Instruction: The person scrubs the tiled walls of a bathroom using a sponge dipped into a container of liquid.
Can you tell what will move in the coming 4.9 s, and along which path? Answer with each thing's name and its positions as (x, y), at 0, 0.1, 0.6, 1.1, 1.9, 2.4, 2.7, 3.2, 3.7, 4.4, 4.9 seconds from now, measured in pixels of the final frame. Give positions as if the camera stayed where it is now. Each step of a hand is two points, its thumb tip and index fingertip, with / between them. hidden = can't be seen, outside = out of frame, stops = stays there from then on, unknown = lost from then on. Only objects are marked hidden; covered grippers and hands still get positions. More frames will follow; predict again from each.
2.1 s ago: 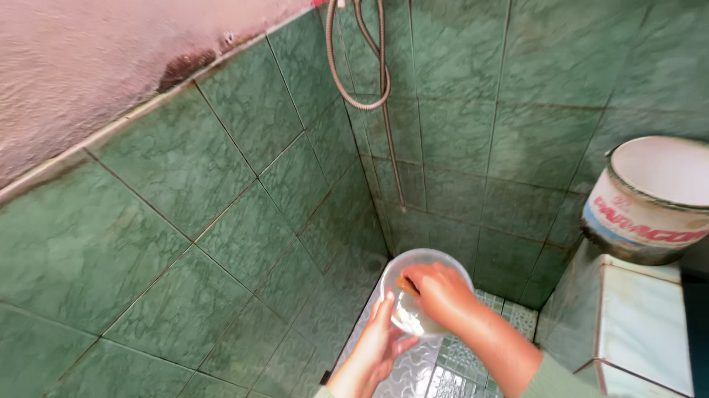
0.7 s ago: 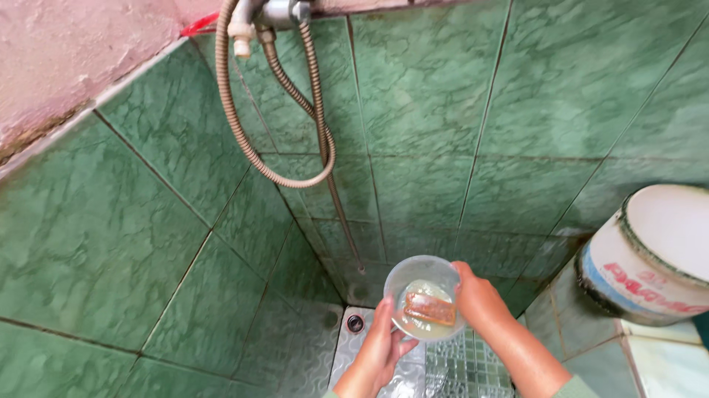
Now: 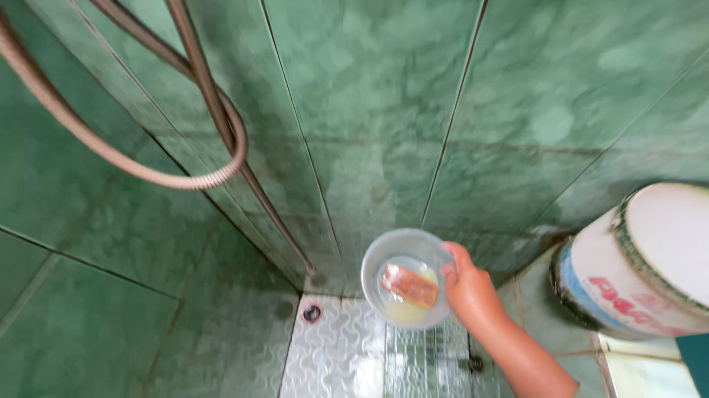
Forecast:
clear plastic container: (409, 279) (405, 275) (382, 312) (353, 300) (362, 318) (366, 314) (364, 316) (358, 306) (359, 300) (340, 311) (339, 307)
small brown scrub brush: (410, 285) (405, 281) (383, 313) (354, 303) (363, 324) (361, 326) (364, 313) (390, 283) (378, 276) (361, 287) (366, 279)
left hand: (356, 351)/(376, 345) (354, 368)/(373, 361) outside (319, 383)/(338, 376) (339, 322)/(345, 311) (346, 318)/(359, 310) (340, 318)/(348, 308) (339, 309)/(354, 302) (340, 305)/(342, 296) (322, 314)/(336, 307) (319, 313)/(335, 306)
right hand: (450, 268)/(449, 243) (445, 271)/(443, 249) (411, 309)/(407, 291) (384, 300)/(381, 281) (373, 310)/(372, 290) (370, 329)/(369, 325) (369, 320)/(372, 317) (396, 289)/(389, 282) (381, 279)/(377, 277) (365, 290)/(355, 285) unknown

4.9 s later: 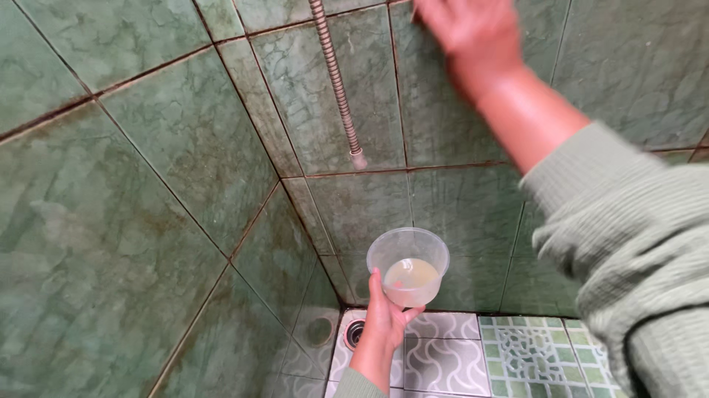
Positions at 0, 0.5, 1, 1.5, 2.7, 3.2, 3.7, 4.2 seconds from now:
clear plastic container: (408, 266) (410, 264) (419, 266) (418, 260) (417, 255) (430, 256) (426, 258) (437, 261)
small brown scrub brush: (476, 89) (498, 13) (479, 130) (451, 169) (451, 92) (568, 4) outside (537, 80)
left hand: (373, 272)/(400, 272) (375, 270)/(401, 268) (382, 270)/(404, 271) (383, 265)/(396, 260) (381, 262)/(385, 255) (392, 263)/(396, 256) (390, 266)/(392, 261) (400, 266)/(402, 261)

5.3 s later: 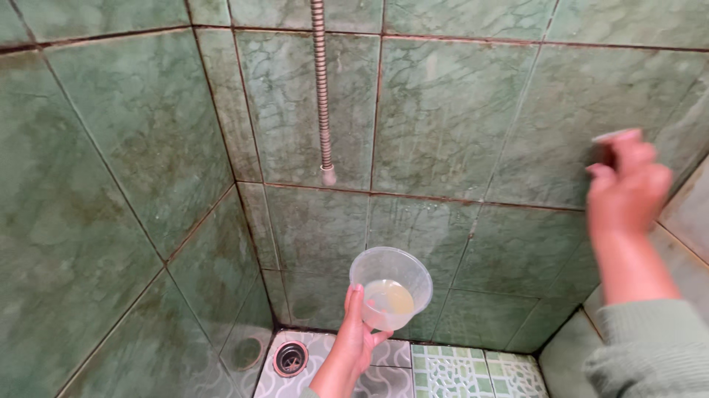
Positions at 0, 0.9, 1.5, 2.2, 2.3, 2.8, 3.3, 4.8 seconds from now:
clear plastic container: (390, 287) (405, 269) (406, 269) (387, 263) (385, 265) (378, 261) (364, 261) (348, 256)
small brown scrub brush: (609, 148) (538, 82) (527, 66) (430, 146) (443, 170) (358, 148) (388, 39) (372, 33)
left hand: (356, 289)/(356, 284) (373, 271)/(381, 271) (372, 268)/(373, 267) (353, 264)/(355, 263) (351, 265)/(354, 264) (344, 264)/(344, 264) (329, 263)/(330, 265) (313, 264)/(311, 264)
right hand: (591, 171)/(599, 146) (544, 115)/(552, 76) (519, 108)/(525, 72) (443, 166)/(421, 144) (456, 186)/(434, 166) (373, 167)/(355, 146) (408, 73)/(392, 51) (388, 66)/(368, 42)

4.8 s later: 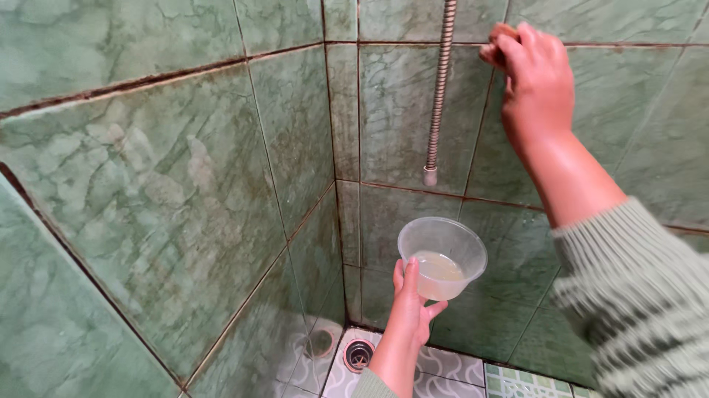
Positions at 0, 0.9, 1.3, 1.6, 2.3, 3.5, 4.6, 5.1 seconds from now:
clear plastic container: (441, 258) (433, 255) (443, 257) (447, 258) (455, 262) (454, 263) (466, 264) (473, 275)
small brown scrub brush: (500, 45) (493, 47) (512, 174) (496, 123) (525, 174) (547, 124) (575, 68) (488, 233)
left hand: (410, 260)/(400, 262) (403, 258)/(398, 260) (412, 259)/(405, 260) (418, 260)/(407, 261) (423, 263)/(415, 264) (422, 263)/(415, 263) (431, 265)/(426, 265) (444, 272)/(430, 269)
right hand: (511, 75)/(495, 54) (503, 55)/(493, 48) (516, 183)/(509, 174) (509, 141)/(499, 120) (534, 188)/(518, 176) (557, 141)/(538, 121) (583, 93)/(575, 57) (486, 243)/(479, 227)

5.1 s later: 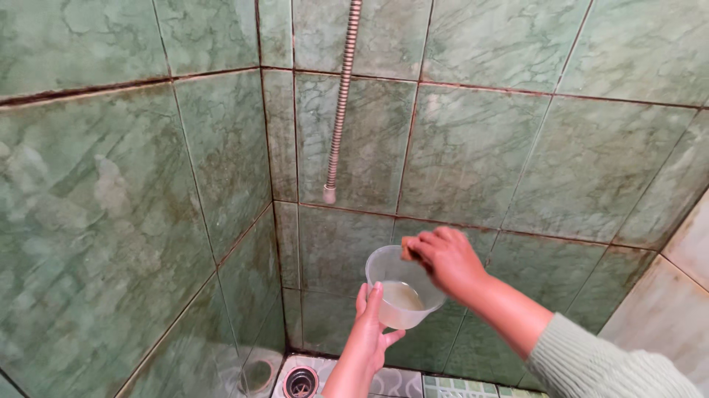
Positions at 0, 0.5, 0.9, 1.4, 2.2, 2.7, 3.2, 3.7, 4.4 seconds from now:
clear plastic container: (403, 287) (436, 303) (437, 294) (432, 296) (431, 290) (433, 294) (426, 292) (417, 291) (412, 291)
small brown scrub brush: (413, 248) (435, 313) (487, 168) (533, 205) (502, 223) (546, 222) (626, 248) (558, 169) (599, 154)
left hand: (376, 286)/(365, 285) (413, 302)/(400, 298) (408, 292)/(397, 294) (402, 294)/(393, 295) (402, 291)/(398, 290) (405, 293)/(406, 296) (397, 294)/(401, 299) (387, 291)/(395, 297) (380, 292)/(392, 295)
right hand: (411, 257)/(405, 242) (448, 324)/(445, 314) (490, 178)/(489, 151) (524, 219)/(532, 201) (509, 242)/(501, 219) (534, 238)/(540, 225) (611, 250)/(635, 235) (568, 192)/(555, 171) (594, 180)/(600, 159)

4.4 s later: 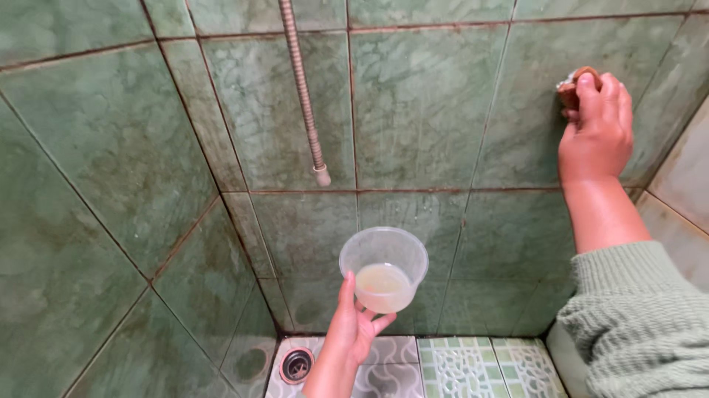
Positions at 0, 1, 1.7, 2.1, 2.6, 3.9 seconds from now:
clear plastic container: (383, 269) (378, 262) (361, 266) (353, 270) (344, 261) (344, 256)
small brown scrub brush: (576, 88) (522, 96) (397, 139) (465, 62) (399, 37) (387, 98)
left hand: (346, 277)/(365, 274) (340, 270)/(358, 270) (329, 272)/(334, 270) (321, 276)/(328, 276) (311, 271)/(318, 269) (311, 265)/(318, 264)
right hand: (572, 121)/(577, 95) (520, 134)/(515, 99) (408, 155)/(395, 138) (475, 93)/(464, 55) (410, 59)/(401, 43) (401, 111)/(397, 101)

